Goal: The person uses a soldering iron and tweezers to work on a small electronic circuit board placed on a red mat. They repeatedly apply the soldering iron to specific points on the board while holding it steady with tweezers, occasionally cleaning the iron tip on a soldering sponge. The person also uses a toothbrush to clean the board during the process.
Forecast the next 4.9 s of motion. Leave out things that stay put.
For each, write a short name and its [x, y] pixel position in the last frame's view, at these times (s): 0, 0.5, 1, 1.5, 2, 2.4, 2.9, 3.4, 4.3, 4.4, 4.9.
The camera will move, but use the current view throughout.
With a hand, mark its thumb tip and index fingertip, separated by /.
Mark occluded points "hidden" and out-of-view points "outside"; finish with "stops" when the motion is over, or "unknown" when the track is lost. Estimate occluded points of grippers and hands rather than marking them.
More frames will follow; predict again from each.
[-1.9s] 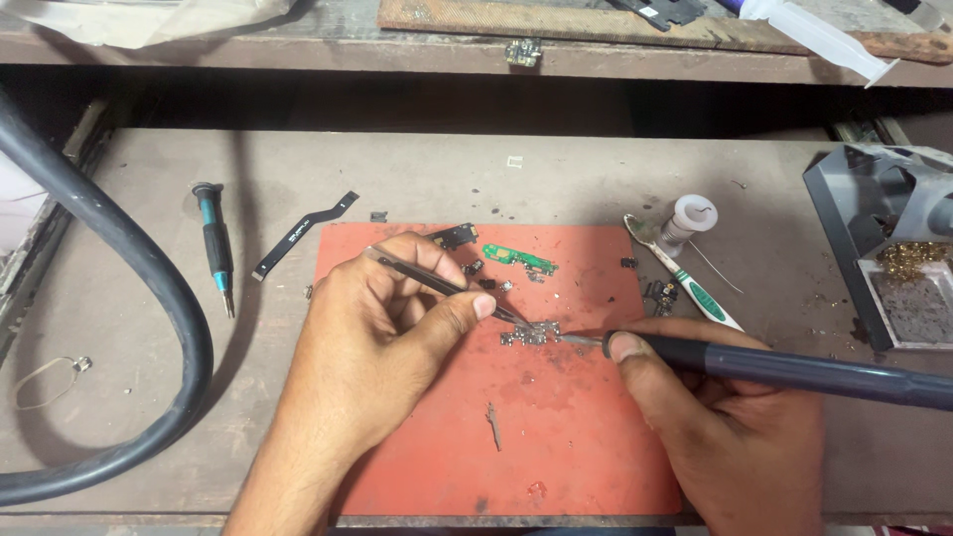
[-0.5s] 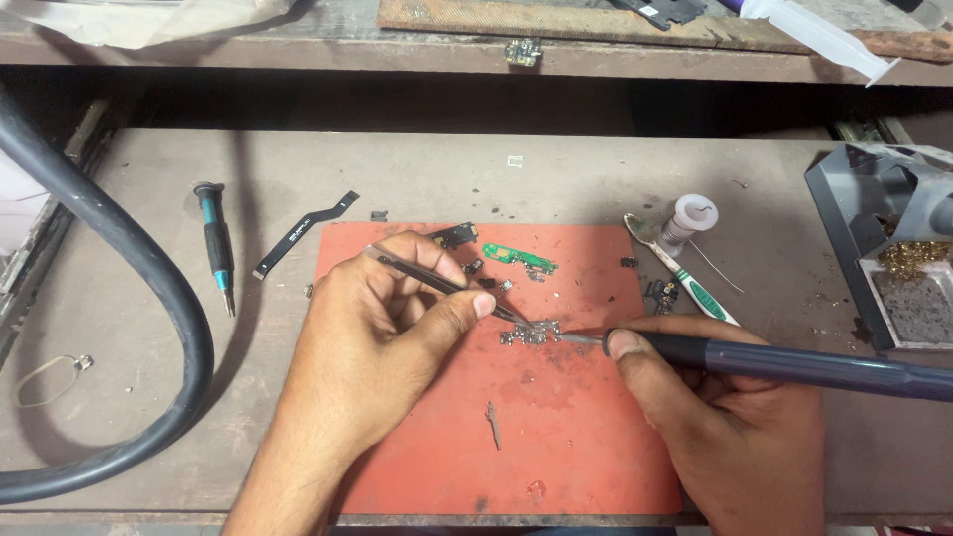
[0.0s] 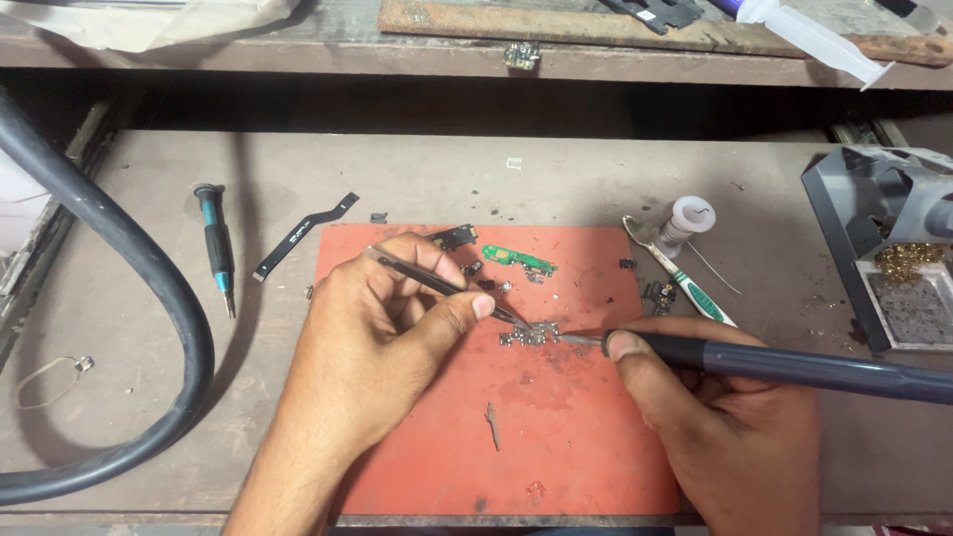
right hand: [627, 351]/[623, 337] [629, 350]/[626, 339] [627, 352]/[626, 338] [629, 349]/[629, 315] [621, 352]/[621, 337] [621, 347]/[614, 333] [621, 346]/[618, 332] [623, 348]/[616, 331] [621, 351]/[617, 334] [614, 356]/[611, 338] [611, 359]/[608, 344]

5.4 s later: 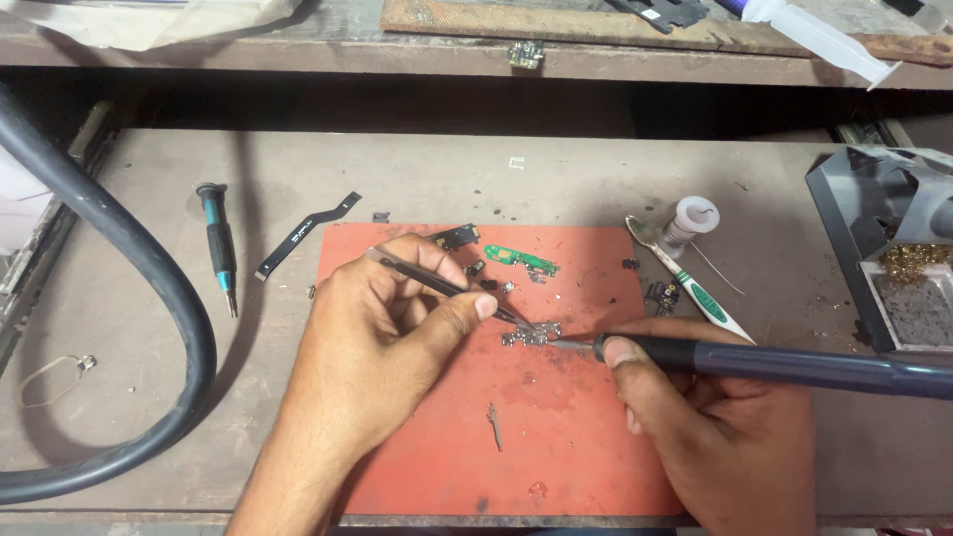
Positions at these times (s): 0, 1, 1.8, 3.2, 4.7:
right hand: [618, 356]/[615, 342] [620, 361]/[620, 332] [620, 359]/[620, 331] [601, 360]/[602, 334] [587, 363]/[586, 339]

